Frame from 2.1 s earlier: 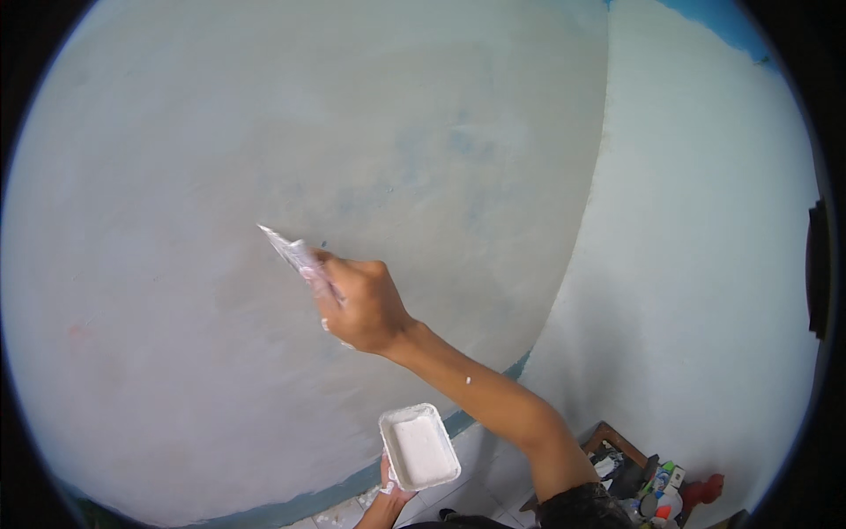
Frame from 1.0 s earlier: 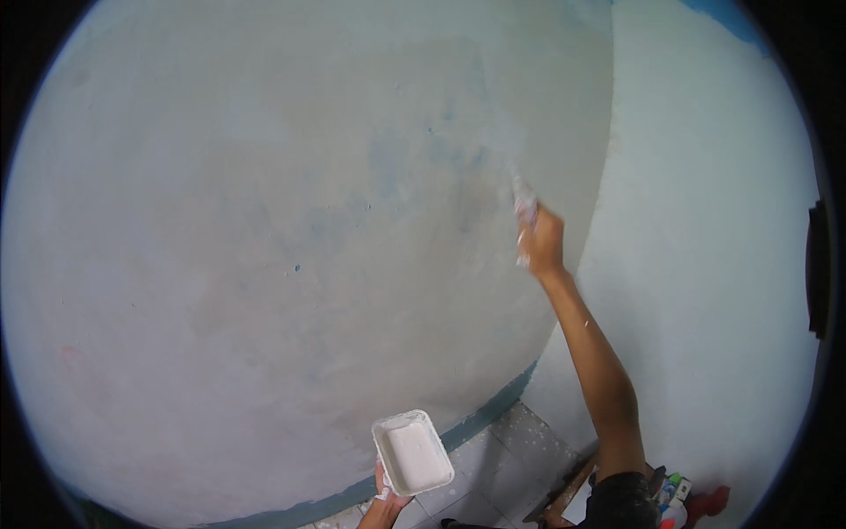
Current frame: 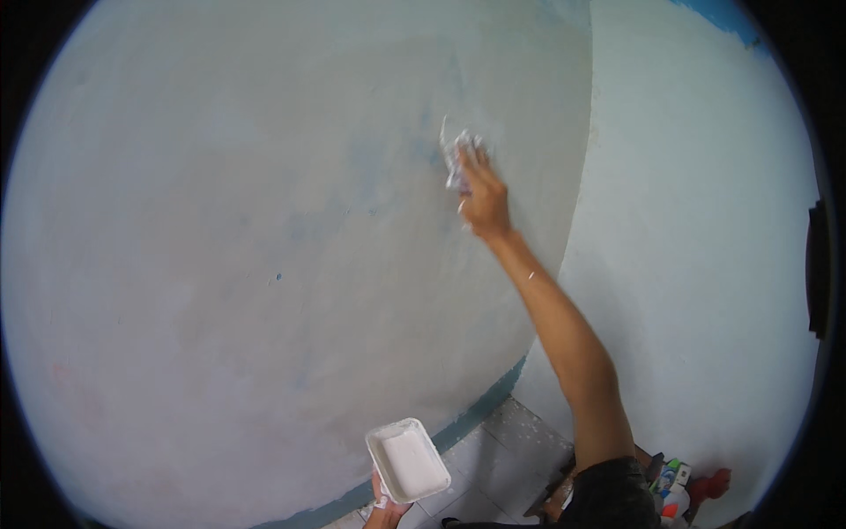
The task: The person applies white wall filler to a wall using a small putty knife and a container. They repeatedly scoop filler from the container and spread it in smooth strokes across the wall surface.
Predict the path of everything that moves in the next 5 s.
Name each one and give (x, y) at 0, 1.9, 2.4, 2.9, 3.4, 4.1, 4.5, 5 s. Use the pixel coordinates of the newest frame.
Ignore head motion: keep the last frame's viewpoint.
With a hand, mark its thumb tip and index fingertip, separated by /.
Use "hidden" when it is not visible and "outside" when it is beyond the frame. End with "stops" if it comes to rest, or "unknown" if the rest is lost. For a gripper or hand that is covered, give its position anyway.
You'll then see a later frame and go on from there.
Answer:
white rectangular filler container: hidden hidden hidden hidden (400, 461) (400, 460) (407, 461) (416, 449)
red putty knife: (459, 151) (487, 157) (470, 285) (537, 240) (479, 271) (378, 277) (431, 418) (428, 425)
right hand: (471, 188)/(460, 148) (486, 159)/(483, 164) (478, 293)/(468, 304) (530, 241)/(527, 241) (474, 299)/(475, 286) (400, 307)/(402, 275) (442, 409)/(440, 403) (435, 440)/(437, 430)

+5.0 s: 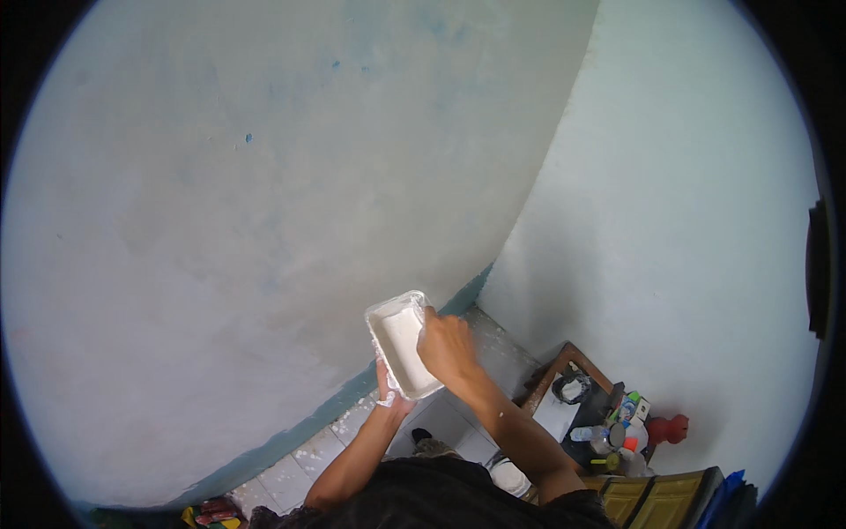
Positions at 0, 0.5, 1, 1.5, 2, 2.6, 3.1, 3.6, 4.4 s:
white rectangular filler container: (403, 344) (421, 340) (420, 344) (419, 347) (423, 354) (427, 356) (427, 353) (424, 352) (410, 351)
red putty knife: (422, 313) (402, 343) (408, 343) (418, 344) (423, 344) (436, 347) (464, 327) (466, 318) (451, 56)
right hand: (429, 331)/(431, 319) (410, 352)/(412, 345) (416, 348)/(420, 343) (423, 347)/(426, 343) (426, 345)/(432, 341) (444, 344)/(443, 334) (471, 333)/(477, 316) (484, 325)/(477, 306) (445, 97)/(477, 59)

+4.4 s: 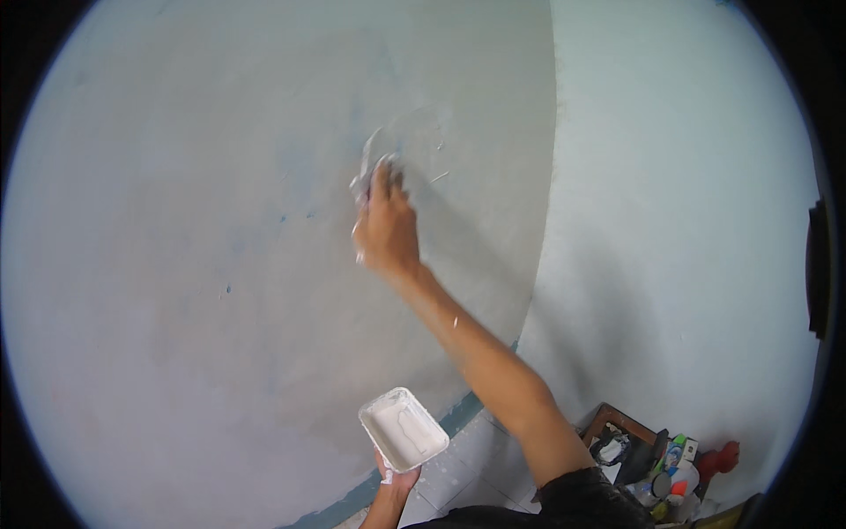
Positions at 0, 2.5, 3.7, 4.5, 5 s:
red putty knife: (373, 167) (435, 66) (417, 93) (269, 200) (478, 180)
right hand: (375, 203)/(396, 162) (433, 87)/(436, 54) (416, 105)/(416, 109) (299, 243)/(286, 195) (473, 189)/(475, 187)

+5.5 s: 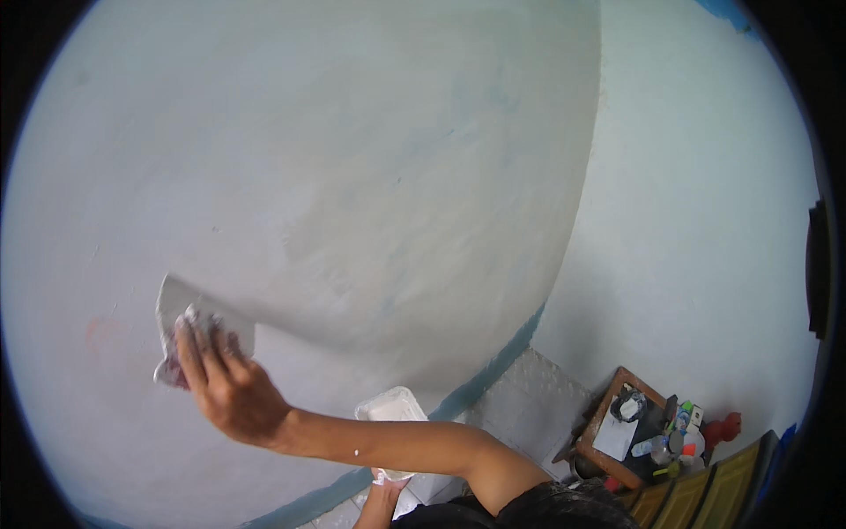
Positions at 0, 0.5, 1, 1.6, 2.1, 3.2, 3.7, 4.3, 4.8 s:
white rectangular filler container: (394, 415) (371, 462) (379, 443) (368, 449) (366, 444) (365, 440) (364, 442) hidden hidden
red putty knife: (194, 329) (370, 294) (370, 432) (409, 439) (415, 429) (342, 440) (348, 440) (362, 429) (366, 430)
left hand: (375, 430)/(391, 412) (352, 452)/(370, 438) (355, 440)/(376, 427) (352, 443)/(371, 433) (346, 441)/(366, 429) (339, 441)/(367, 429) (337, 436)/(363, 426) unknown
right hand: (197, 363)/(191, 316) (386, 298)/(384, 279) (393, 445)/(376, 440) (426, 443)/(419, 433) (415, 421)/(421, 411) (341, 437)/(352, 431) (351, 437)/(353, 425) (370, 430)/(372, 422) (370, 427)/(377, 419)

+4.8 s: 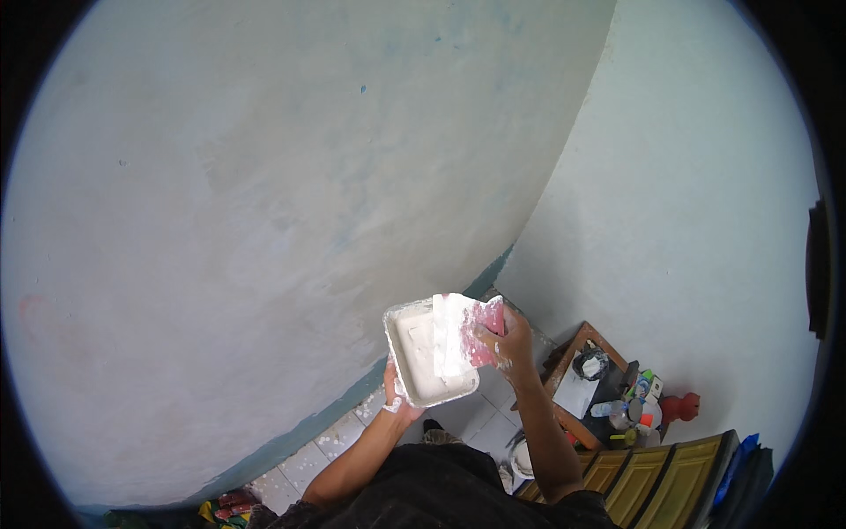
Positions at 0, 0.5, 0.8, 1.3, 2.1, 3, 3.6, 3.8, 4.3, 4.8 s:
white rectangular filler container: hidden (429, 354) (428, 354) (436, 353) (440, 349) (438, 343) (432, 350) (436, 349) (438, 346) (439, 321)
red putty knife: (465, 333) (466, 333) (467, 329) (478, 311) (513, 215) (564, 45) (458, 85) (489, 54) (571, 100) (239, 126)
right hand: (474, 328)/(478, 319) (476, 328)/(481, 320) (477, 326)/(478, 319) (499, 312)/(486, 300) (526, 247)/(521, 212) (555, 54)/(547, 54) (456, 145)/(459, 83) (479, 104)/(479, 51) (572, 104)/(563, 102) (257, 188)/(267, 83)

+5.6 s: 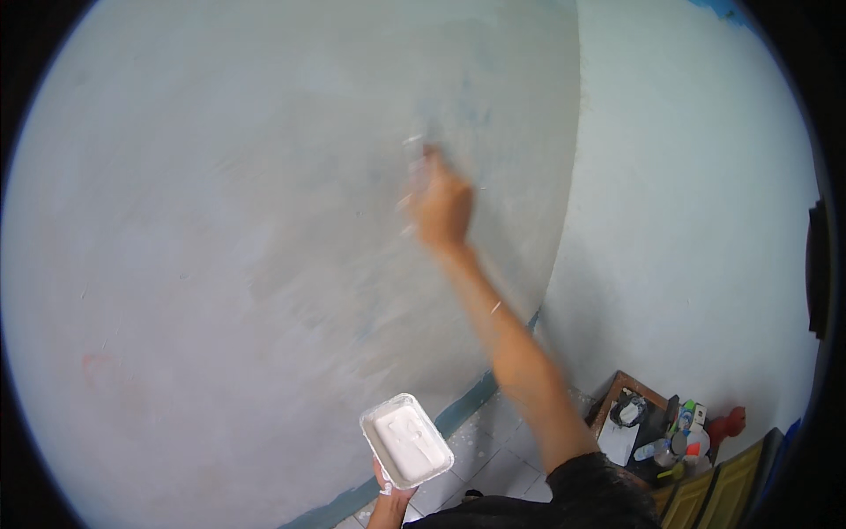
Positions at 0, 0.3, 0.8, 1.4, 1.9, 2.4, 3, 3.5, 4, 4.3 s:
white rectangular filler container: (406, 442) (406, 419) (391, 452) (387, 456) (386, 456) (381, 456) (378, 466) stops
red putty knife: (416, 161) (225, 368) (524, 286) (434, 227) (511, 272) (420, 319) (515, 299) (412, 387) (497, 372) (507, 318)
left hand: (374, 441)/(394, 423) (377, 442)/(402, 426) (364, 451)/(390, 429) (358, 453)/(382, 432) (357, 453)/(384, 432) (351, 454)/(381, 434) (351, 465)/(379, 446) (344, 464)/(370, 444) stops
right hand: (411, 183)/(423, 156) (259, 394)/(237, 349) (523, 295)/(523, 285) (436, 262)/(442, 230) (508, 287)/(506, 282) (423, 343)/(424, 307) (510, 319)/(512, 304) (417, 410)/(414, 388) (491, 383)/(489, 379) (502, 327)/(507, 314)

